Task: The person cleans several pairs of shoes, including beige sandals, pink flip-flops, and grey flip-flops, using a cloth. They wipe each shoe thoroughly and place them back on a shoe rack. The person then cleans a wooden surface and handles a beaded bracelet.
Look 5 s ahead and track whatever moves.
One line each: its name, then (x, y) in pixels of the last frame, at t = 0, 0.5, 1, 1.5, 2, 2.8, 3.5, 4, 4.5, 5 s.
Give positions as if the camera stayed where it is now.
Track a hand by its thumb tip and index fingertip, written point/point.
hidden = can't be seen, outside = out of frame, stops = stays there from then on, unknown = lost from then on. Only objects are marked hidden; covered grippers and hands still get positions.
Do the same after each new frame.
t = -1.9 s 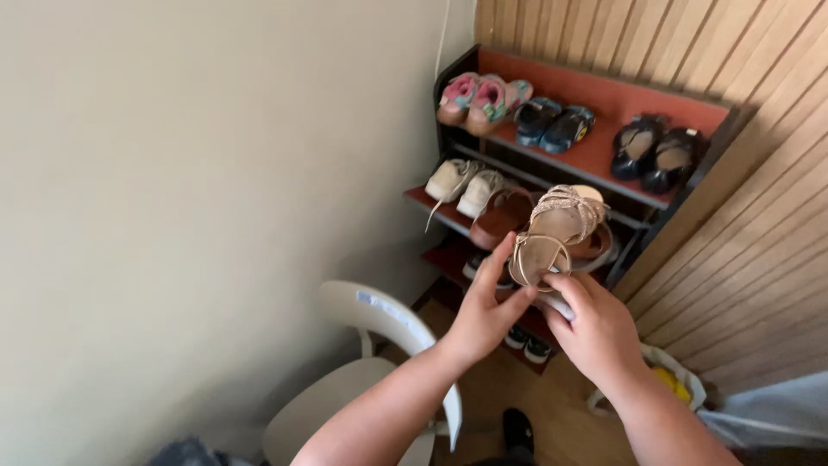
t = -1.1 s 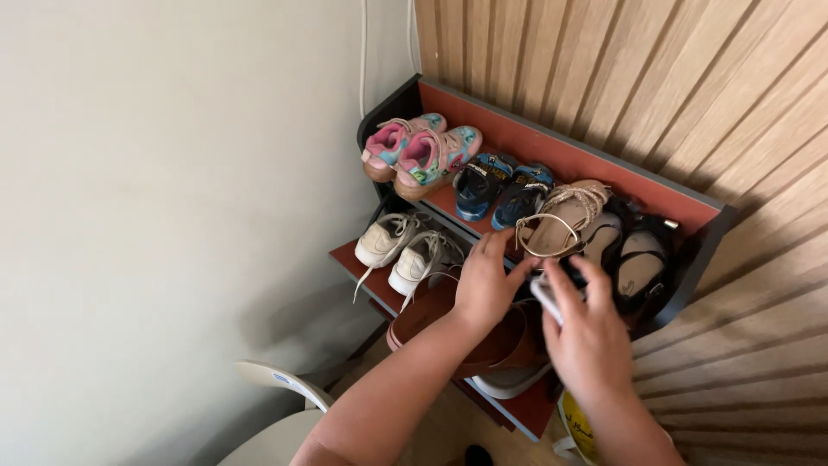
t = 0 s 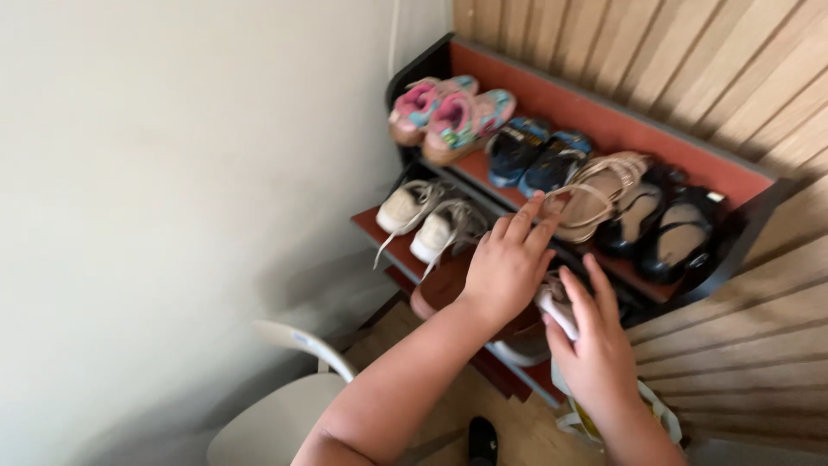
beige braided sandal: hidden hidden (349, 405) (349, 405) (353, 434) outside outside outside outside outside
white cleaning cloth: (556, 311) (396, 378) (325, 440) (391, 451) (393, 446) outside outside outside outside outside
left hand: (547, 253)/(553, 211) (374, 337)/(376, 305) (322, 440)/(311, 405) outside/(363, 435) (355, 462)/(356, 450) outside/(303, 462) outside outside/(342, 432) (282, 430)/(351, 397) (304, 457)/(377, 439)
right hand: (547, 321)/(565, 273) (387, 363)/(386, 317) (323, 444)/(310, 417) (378, 446)/(379, 430) (396, 456)/(394, 439) outside outside outside outside outside

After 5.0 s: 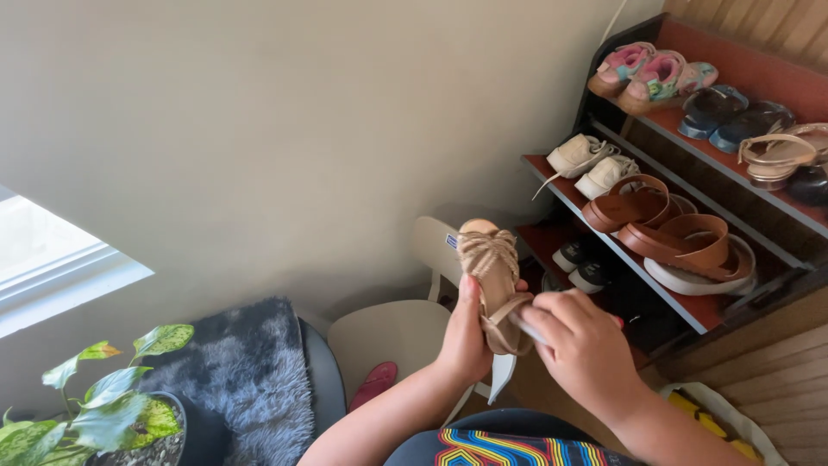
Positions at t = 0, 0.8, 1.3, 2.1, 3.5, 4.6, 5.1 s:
beige braided sandal: (493, 282) (508, 299) (518, 309) (514, 304) (538, 311) (522, 326) (514, 308)
white cleaning cloth: (528, 326) (556, 332) (576, 303) (550, 387) (527, 342) (564, 293) (553, 311)
left hand: (464, 277)/(516, 282) (478, 290)/(511, 275) (515, 321)/(525, 296) (495, 295)/(490, 260) (486, 329)/(512, 315) (492, 347)/(507, 322) (477, 330)/(498, 315)
right hand: (542, 332)/(524, 309) (558, 332)/(551, 313) (573, 306)/(571, 282) (545, 341)/(538, 309) (508, 362)/(501, 335) (557, 277)/(555, 255) (547, 312)/(552, 278)

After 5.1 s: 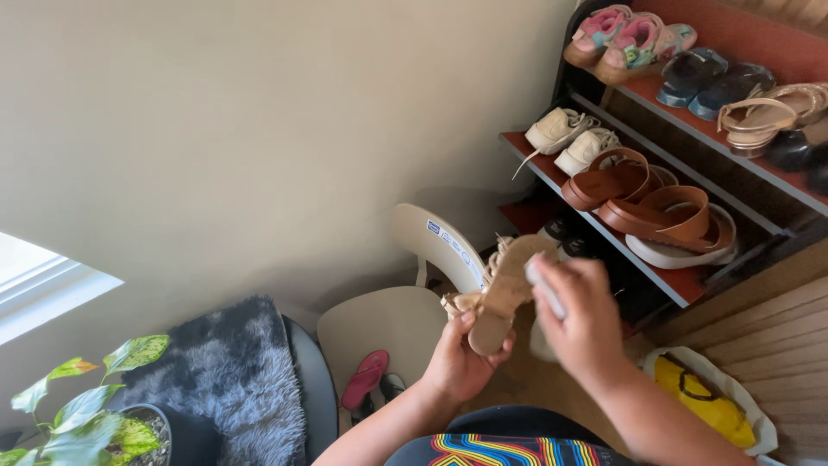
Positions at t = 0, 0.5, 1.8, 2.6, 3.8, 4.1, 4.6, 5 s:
beige braided sandal: (507, 290) (508, 279) (515, 307) (518, 286) (519, 284) (522, 295) (531, 283) (527, 285)
white cleaning cloth: (545, 293) (522, 314) (550, 296) (520, 327) (521, 341) (543, 299) (524, 326) (524, 322)
left hand: (470, 315)/(492, 299) (456, 295)/(492, 302) (493, 319)/(507, 290) (487, 316)/(500, 290) (485, 310)/(505, 283) (493, 310)/(513, 285) stops
right hand: (540, 293)/(542, 258) (524, 320)/(513, 289) (543, 281)/(550, 249) (516, 335)/(510, 312) (518, 343)/(506, 320) (539, 295)/(545, 277) (515, 335)/(516, 310) (524, 327)/(521, 302)

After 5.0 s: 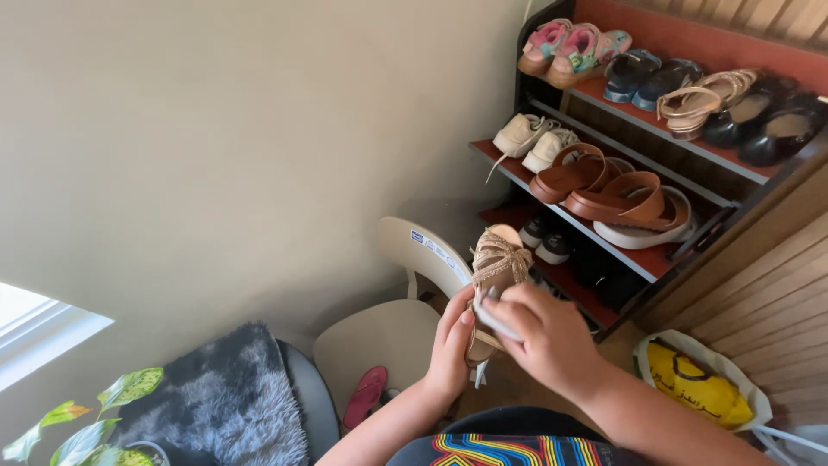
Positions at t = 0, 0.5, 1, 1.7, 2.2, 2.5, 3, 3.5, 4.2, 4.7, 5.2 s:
beige braided sandal: (702, 101) (702, 101) (702, 101) (702, 101) (702, 101) (632, 114) (652, 78) (643, 66) (651, 64) (639, 83) (648, 66)
beige braided sandal: (495, 282) (503, 296) (577, 211) (783, 114) (737, 63) (711, 59) (717, 63) (698, 53) (704, 50) (707, 40) (684, 51)
white cleaning cloth: (495, 318) (523, 296) (617, 329) (683, 258) (654, 204) (650, 182) (651, 184) (644, 167) (641, 183) (643, 175) (613, 179)
left hand: (468, 316)/(482, 286) (477, 314)/(492, 288) (515, 243)/(545, 219) (663, 175)/(683, 168) (655, 141)/(669, 134) (610, 178)/(622, 142) (625, 145)/(634, 141) (611, 122)/(618, 120) (624, 144)/(621, 137) (602, 166)/(599, 153) (602, 170)/(600, 153)
right hand: (497, 323)/(488, 300) (514, 297)/(515, 282) (623, 302)/(589, 264) (673, 259)/(684, 232) (652, 203)/(664, 179) (648, 176)/(655, 151) (651, 180)/(655, 160) (642, 162)/(648, 138) (643, 165)/(664, 136) (648, 160)/(660, 135) (612, 161)/(623, 134)

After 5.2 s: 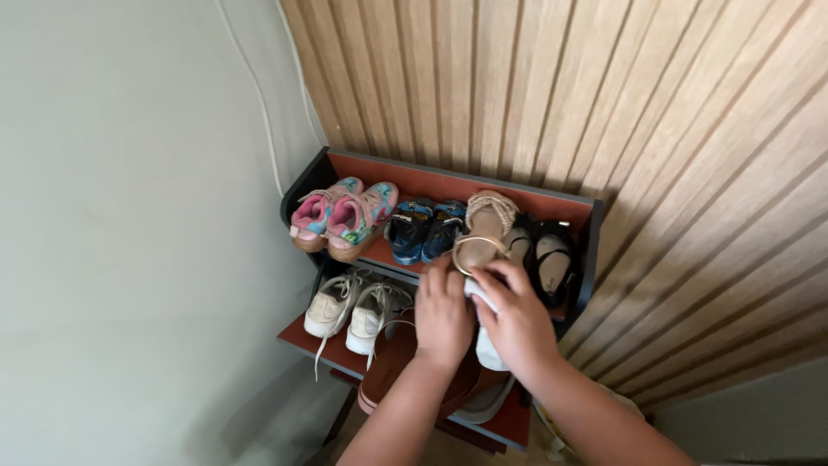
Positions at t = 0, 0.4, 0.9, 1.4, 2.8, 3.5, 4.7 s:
beige braided sandal: (418, 253) (377, 265) (309, 285) stops
beige braided sandal: (485, 233) (491, 227) (308, 260) stops
white cleaning cloth: (484, 321) (484, 314) (497, 315) (480, 337) outside outside outside
left hand: (469, 291)/(459, 278) (473, 308)/(441, 251) (479, 304)/(444, 252) (467, 330)/(436, 286) outside outside outside
right hand: (474, 297)/(470, 270) (481, 297)/(468, 267) (490, 294)/(481, 267) (470, 330)/(461, 301) outside outside outside

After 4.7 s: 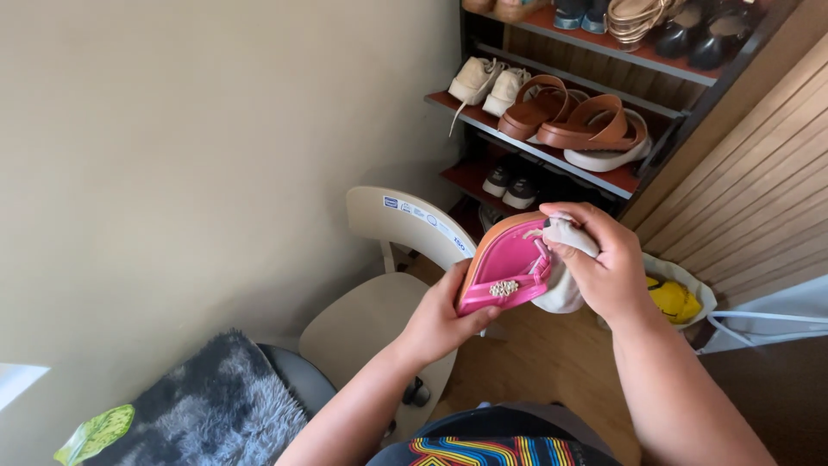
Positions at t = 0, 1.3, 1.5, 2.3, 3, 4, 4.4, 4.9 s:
white cleaning cloth: (565, 265) (688, 262) (654, 264) (569, 243) (563, 265) (578, 254) (567, 281) (582, 289)
pink flip-flop: (508, 265) (637, 255) (609, 232) (548, 204) (572, 185) (575, 199) (561, 202) (589, 203)
left hand: (505, 320)/(484, 263) (613, 304)/(611, 261) (573, 261)/(585, 238) (525, 228)/(545, 215) (544, 205)/(556, 192) (568, 240)/(556, 199) (526, 205)/(540, 217) (552, 208)/(568, 214)
right hand: (541, 238)/(542, 208) (683, 234)/(706, 210) (661, 249)/(696, 219) (571, 235)/(571, 203) (567, 274)/(566, 235) (581, 241)/(579, 203) (550, 285)/(555, 231) (567, 278)/(577, 243)

